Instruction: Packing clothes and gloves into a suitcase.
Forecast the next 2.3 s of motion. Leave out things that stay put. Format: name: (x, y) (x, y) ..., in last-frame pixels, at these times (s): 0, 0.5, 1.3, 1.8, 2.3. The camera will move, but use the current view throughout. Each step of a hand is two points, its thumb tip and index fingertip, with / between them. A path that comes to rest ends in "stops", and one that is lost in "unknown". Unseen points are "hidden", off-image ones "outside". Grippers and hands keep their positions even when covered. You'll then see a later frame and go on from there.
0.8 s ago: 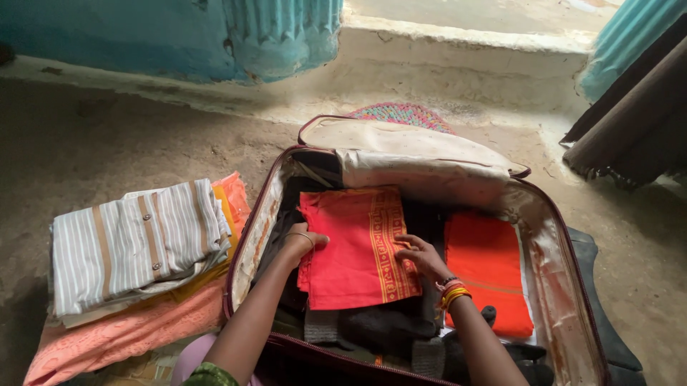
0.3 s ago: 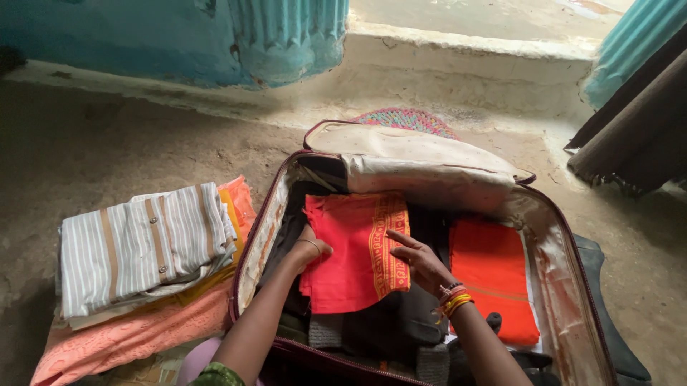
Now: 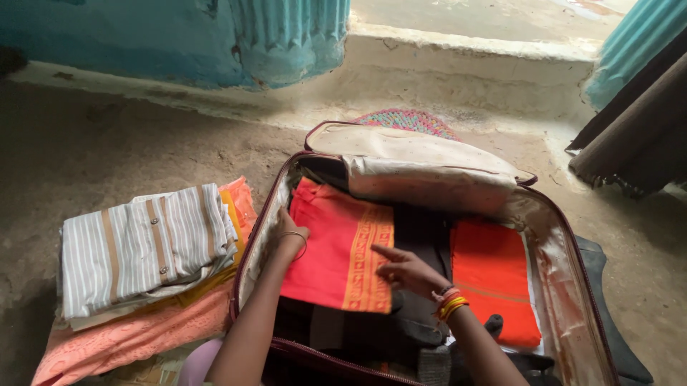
left hand: (307, 232)/(283, 209) (300, 233)/(279, 209) (303, 230)/(304, 205) (302, 236)/(295, 210) (301, 224)/(302, 213)
right hand: (383, 266)/(376, 246) (374, 274)/(375, 249) (379, 253)/(376, 229) (378, 256)/(384, 225) (376, 250)/(377, 227)

